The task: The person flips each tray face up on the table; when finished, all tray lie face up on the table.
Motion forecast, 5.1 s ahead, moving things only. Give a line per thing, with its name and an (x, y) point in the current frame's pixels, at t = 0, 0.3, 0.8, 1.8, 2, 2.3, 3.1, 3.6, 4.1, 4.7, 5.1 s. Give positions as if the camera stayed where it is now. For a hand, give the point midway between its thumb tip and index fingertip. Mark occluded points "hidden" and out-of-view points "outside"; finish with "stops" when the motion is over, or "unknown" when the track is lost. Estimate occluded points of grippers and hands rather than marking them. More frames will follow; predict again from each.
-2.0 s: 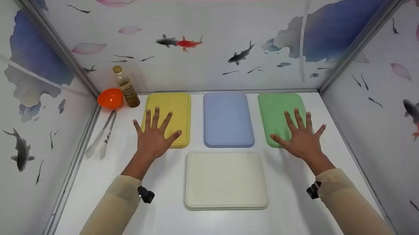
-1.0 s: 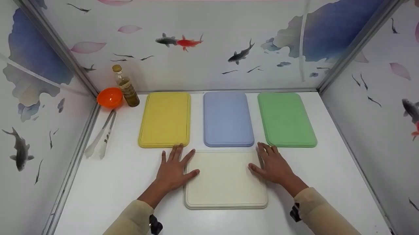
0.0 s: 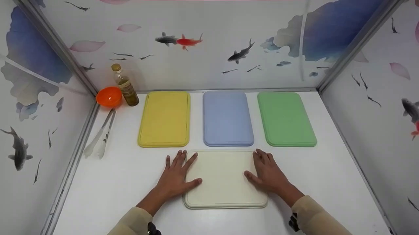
cream plastic tray: (225, 179) (225, 179) (226, 179) (225, 170) (225, 169) (225, 168) (228, 166) (232, 165) (233, 164) (235, 163) (236, 161)
left hand: (202, 166) (201, 164) (194, 158) (192, 147) (193, 147) (193, 146) (195, 143) (198, 141) (198, 133) (200, 132) (203, 129)
right hand: (252, 162) (251, 162) (251, 161) (250, 157) (249, 157) (249, 157) (226, 161) (206, 161) (200, 157) (200, 154) (206, 149)

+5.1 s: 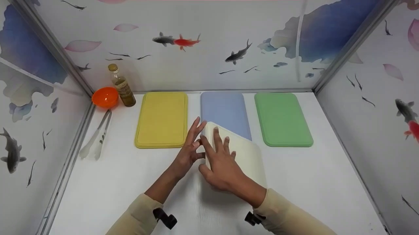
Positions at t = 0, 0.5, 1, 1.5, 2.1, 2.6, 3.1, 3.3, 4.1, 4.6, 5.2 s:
cream plastic tray: (235, 161) (236, 159) (239, 156) (238, 154) (235, 151) (237, 150) (240, 146) (238, 146) (230, 142) (228, 146) (225, 157)
left hand: (201, 130) (203, 128) (223, 155) (230, 158) (230, 156) (228, 157) (217, 154) (214, 155) (197, 146) (192, 147) (193, 154)
right hand: (205, 150) (212, 145) (219, 139) (227, 136) (231, 132) (236, 130) (252, 125) (254, 125) (256, 129) (257, 140) (254, 153)

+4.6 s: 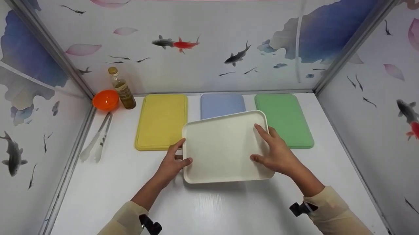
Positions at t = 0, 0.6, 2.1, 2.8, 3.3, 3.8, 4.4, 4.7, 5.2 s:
cream plastic tray: (227, 148) (224, 159) (222, 176) stops
left hand: (192, 149) (193, 156) (196, 171) (183, 154) (171, 143) (161, 136) (151, 134) (151, 133) (153, 130)
right hand: (256, 141) (254, 155) (251, 173) (255, 159) (252, 145) (235, 135) (210, 133) (201, 134) (190, 136)

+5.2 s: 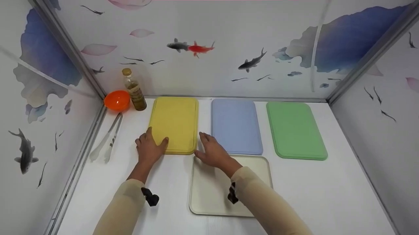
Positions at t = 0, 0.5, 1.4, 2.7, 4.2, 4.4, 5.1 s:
yellow plastic tray: (174, 125) (174, 124) (173, 125) (173, 120) (184, 108) stops
left hand: (163, 134) (159, 131) (156, 128) (149, 119) (156, 106) (158, 106) (179, 123)
right hand: (201, 142) (197, 140) (192, 145) (190, 146) (169, 115) stops

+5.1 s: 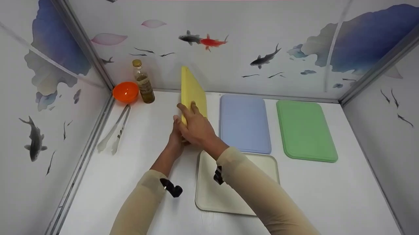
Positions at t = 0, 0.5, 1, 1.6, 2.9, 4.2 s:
yellow plastic tray: (194, 102) (199, 101) (203, 101) (201, 105) (187, 112) (181, 118)
left hand: (188, 118) (198, 119) (191, 118) (185, 122) (159, 114) (160, 113)
right hand: (181, 111) (191, 104) (203, 101) (213, 101) (216, 118) (208, 129)

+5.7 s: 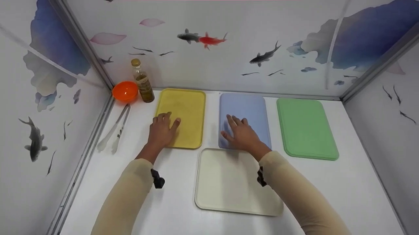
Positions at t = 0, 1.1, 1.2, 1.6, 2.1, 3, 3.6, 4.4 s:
left hand: (179, 117) (222, 121) (224, 122) (226, 123) (226, 124) (224, 127) (225, 128) (225, 124)
right hand: (228, 124) (263, 129) (265, 130) (267, 131) stops

